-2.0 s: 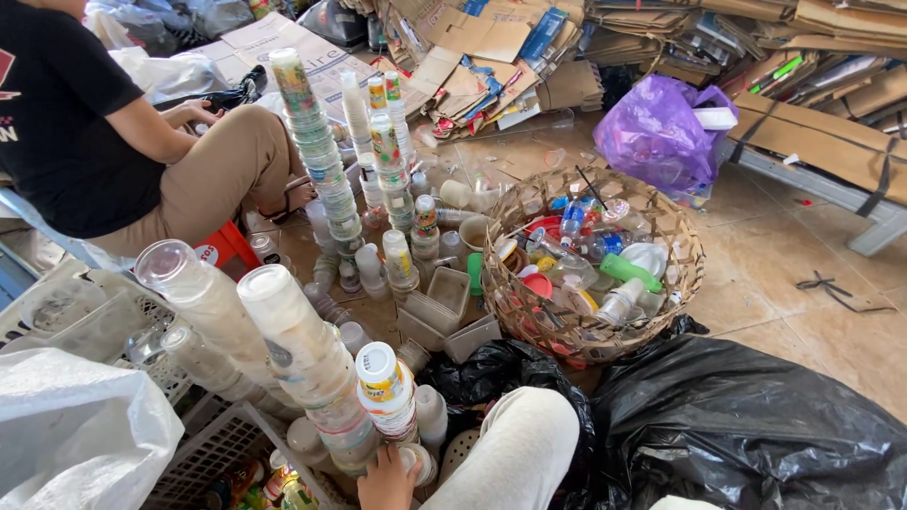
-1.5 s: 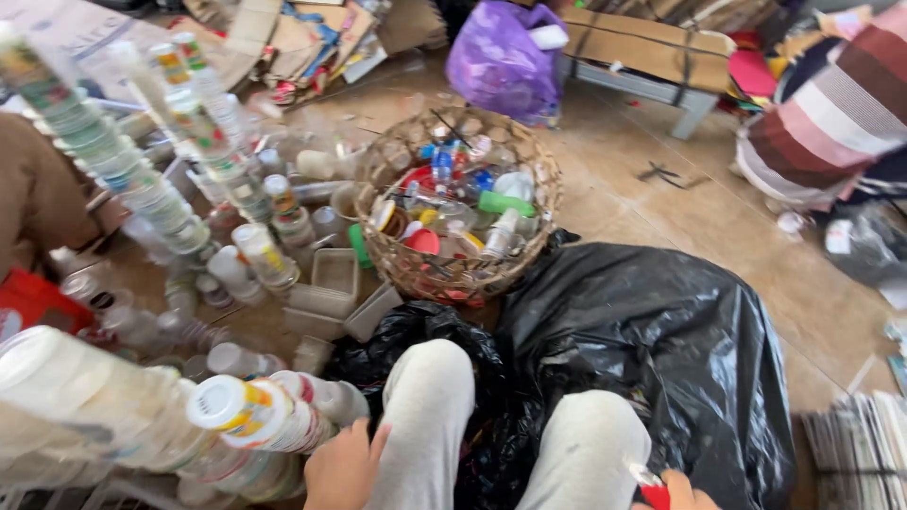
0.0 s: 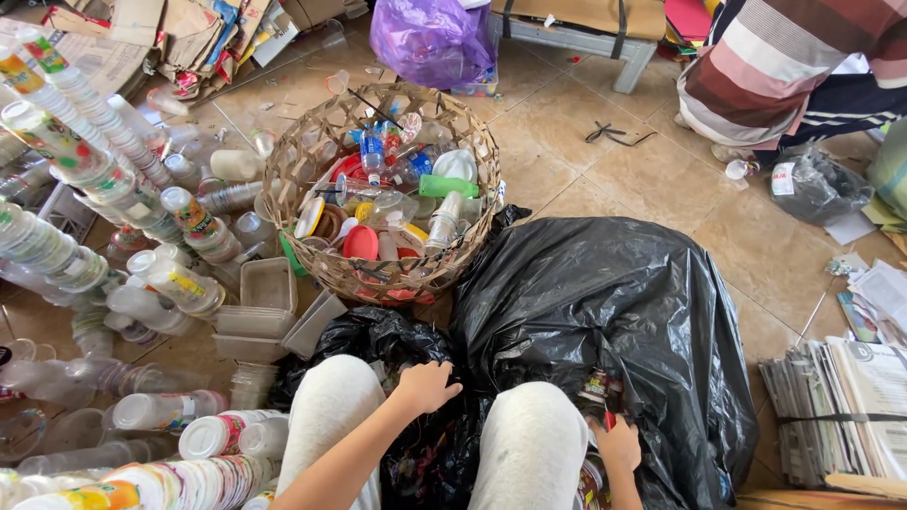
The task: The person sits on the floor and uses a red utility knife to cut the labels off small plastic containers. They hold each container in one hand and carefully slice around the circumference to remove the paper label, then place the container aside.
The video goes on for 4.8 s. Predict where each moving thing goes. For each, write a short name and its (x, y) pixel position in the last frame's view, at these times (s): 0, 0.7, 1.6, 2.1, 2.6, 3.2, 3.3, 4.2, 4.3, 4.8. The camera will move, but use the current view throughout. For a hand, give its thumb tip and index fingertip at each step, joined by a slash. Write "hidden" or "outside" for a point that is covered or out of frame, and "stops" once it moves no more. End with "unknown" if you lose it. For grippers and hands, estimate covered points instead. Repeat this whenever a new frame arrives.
red utility knife: (611, 412) (692, 446) (556, 419) (476, 404) (511, 398) (491, 392) (493, 389) (452, 383) (453, 385) (461, 383)
plastic cup with purple label: (595, 387) (640, 405) (447, 417) (442, 398) (458, 374) (447, 353) (447, 354) (393, 334) (398, 337) (405, 342)
left hand: (457, 385)/(444, 372) (457, 362)/(452, 356) (459, 442)/(447, 400) (441, 393)/(431, 384) (437, 402)/(448, 355) (426, 341)/(452, 338) (411, 325)/(447, 338) (399, 335)/(388, 307) (401, 336)/(393, 308) (409, 333)/(401, 321)
right hand: (587, 418)/(611, 422) (652, 433)/(670, 446) (458, 395)/(472, 364) (449, 391)/(459, 369) (479, 383)/(488, 368) (468, 374)/(473, 364) (468, 377)/(475, 361) (434, 383)/(441, 369) (434, 381)/(445, 375) (438, 375)/(457, 382)

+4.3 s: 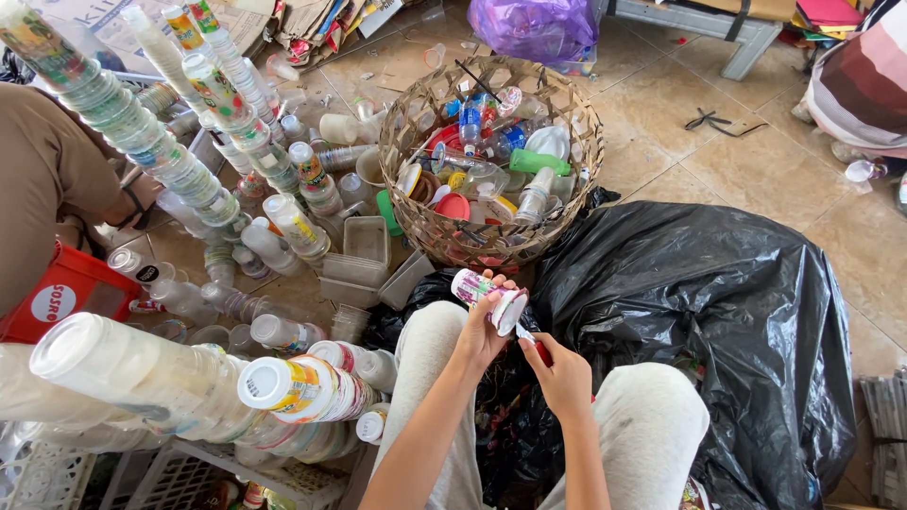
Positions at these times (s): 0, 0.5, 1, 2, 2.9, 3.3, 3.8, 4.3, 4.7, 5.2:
red utility knife: (540, 350) (547, 350) (556, 354) (559, 353) (556, 349) (567, 348) (574, 346) (579, 350) (576, 355) (580, 340)
plastic cup with purple label: (489, 299) (494, 305) (503, 317) (506, 322) (505, 313) (511, 320) (514, 326) (514, 331) (515, 331) (509, 307)
left hand: (496, 297)/(487, 272) (502, 296)/(492, 285) (507, 304)/(504, 298) (514, 303)/(518, 305) (507, 296)/(511, 299) (514, 300)/(518, 305) (524, 306)/(522, 314) (533, 320)/(516, 319) (532, 325)/(514, 316) (494, 292)/(507, 296)
right hand: (524, 343)/(531, 341) (526, 339)/(542, 349) (535, 341)/(551, 350) (537, 342)/(551, 344) (537, 336)/(539, 337) (551, 333)/(552, 335) (566, 329)/(567, 331) (572, 332)/(572, 333) (574, 338)/(576, 333) (586, 330)/(576, 319)

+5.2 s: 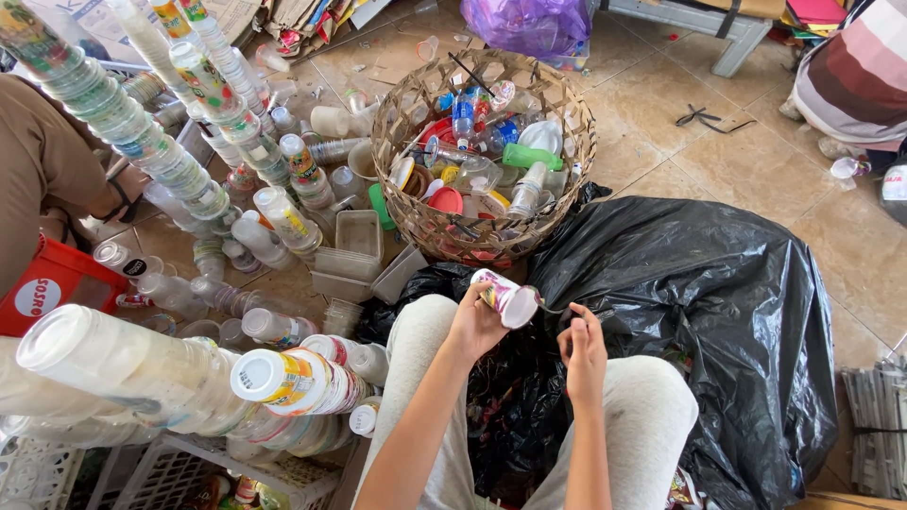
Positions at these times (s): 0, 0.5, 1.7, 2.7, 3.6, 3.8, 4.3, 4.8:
red utility knife: (574, 329) (537, 335) (538, 333) (544, 332) (537, 363) (537, 360) (547, 350) (552, 331)
plastic cup with purple label: (505, 297) (490, 296) (496, 305) (491, 299) (486, 288) (489, 291) (483, 289) (516, 293)
left hand: (490, 282)/(502, 287) (480, 271)/(499, 272) (487, 279)/(496, 292) (476, 275)/(489, 289) (473, 271)/(486, 272) (475, 275)/(488, 271) (470, 271)/(479, 267) (529, 307)/(515, 273)
right hand: (580, 319)/(571, 309) (525, 328)/(536, 297) (528, 330)/(540, 296) (540, 322)/(540, 294) (539, 323)/(531, 320) (547, 324)/(536, 324) (551, 325)/(563, 291) (547, 323)/(555, 293)

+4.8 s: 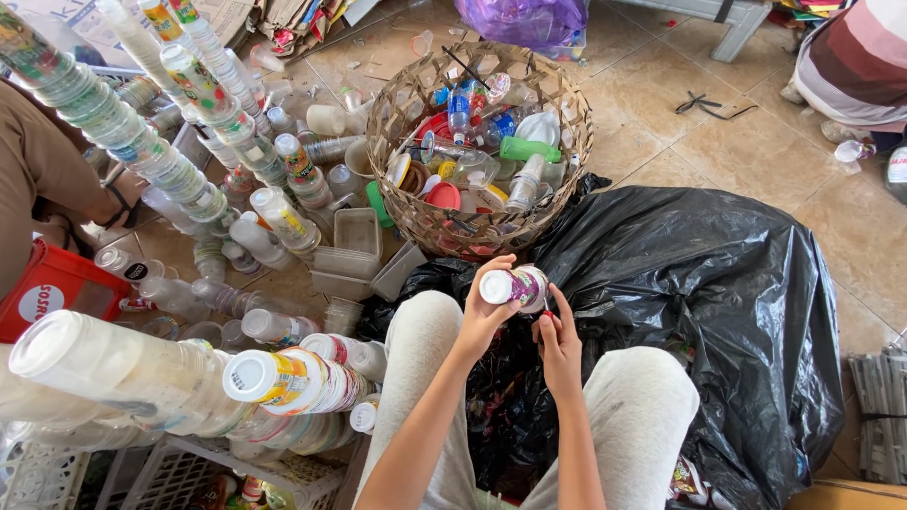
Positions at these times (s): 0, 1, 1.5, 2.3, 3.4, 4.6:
red utility knife: (551, 326) (563, 320) (572, 320) (557, 331) (547, 334) (552, 327)
plastic cup with purple label: (513, 288) (525, 290) (532, 295) (512, 322) (516, 336) (531, 331)
left hand: (527, 302)/(512, 267) (534, 315)/(523, 277) (534, 331)/(535, 283) (505, 291)/(513, 274) (513, 294)/(513, 293) (531, 303)/(528, 297)
right hand: (546, 317)/(553, 287) (558, 317)/(564, 287) (569, 317)/(573, 287) (553, 331)/(545, 301) (537, 336)/(537, 297) (543, 327)/(547, 297)

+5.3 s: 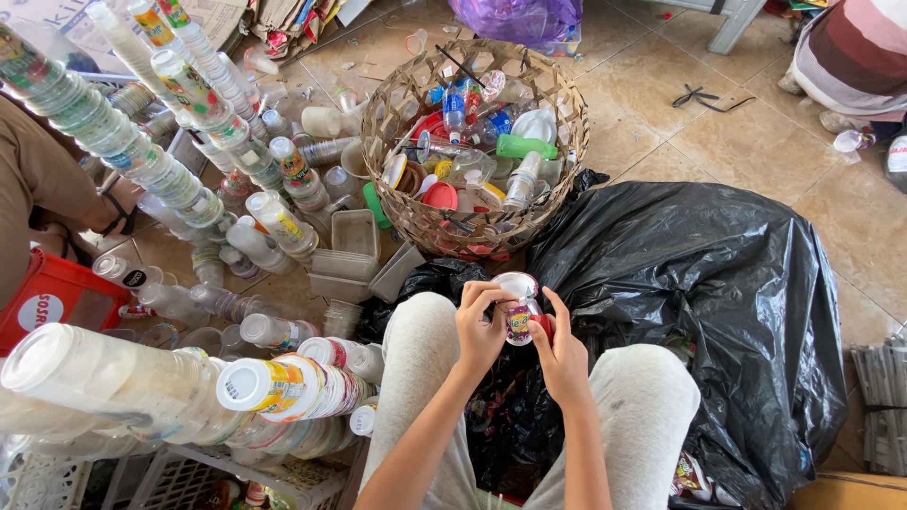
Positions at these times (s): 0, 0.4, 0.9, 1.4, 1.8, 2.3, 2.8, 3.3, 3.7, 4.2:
red utility knife: (543, 326) (547, 324) (543, 322) (541, 321) (545, 321) (540, 321) (588, 308) (536, 334) (546, 327) (566, 341)
plastic cup with purple label: (517, 310) (517, 310) (515, 314) (515, 312) (518, 312) (512, 322) (497, 306) (502, 306) (506, 296) (519, 317)
left hand: (517, 294)/(514, 302) (515, 294)/(515, 304) (513, 295)/(512, 304) (510, 292)/(512, 300) (517, 298)/(516, 304) (521, 298)/(515, 297) (487, 285)/(487, 295) (476, 272)/(480, 274) (483, 273)/(487, 275) (497, 283)/(496, 281)
right hand: (531, 321)/(545, 288) (535, 321)/(557, 284) (535, 321)/(548, 290) (533, 319)/(541, 292) (536, 318)/(543, 292) (530, 323)/(533, 300) (583, 311)/(586, 297) (521, 335)/(528, 327) (523, 328)/(530, 324) (559, 309)/(545, 309)

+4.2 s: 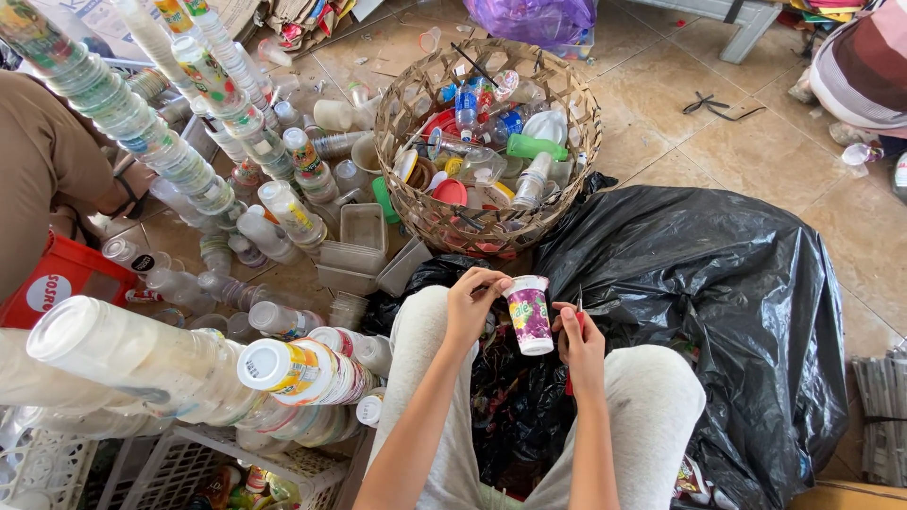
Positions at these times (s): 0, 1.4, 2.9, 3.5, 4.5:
red utility knife: (575, 340) (542, 362) (582, 340) (584, 350) (621, 353)
plastic cup with purple label: (529, 315) (526, 308) (534, 327) (546, 295) (515, 275)
left hand: (508, 280)/(507, 278) (527, 293)/(524, 287) (541, 350)/(542, 279) (562, 351)/(553, 291) (548, 318)/(507, 256)
right hand: (569, 308)/(555, 308) (546, 315)/(535, 316) (543, 361)/(560, 317) (563, 324)/(568, 298) (663, 320)/(621, 297)

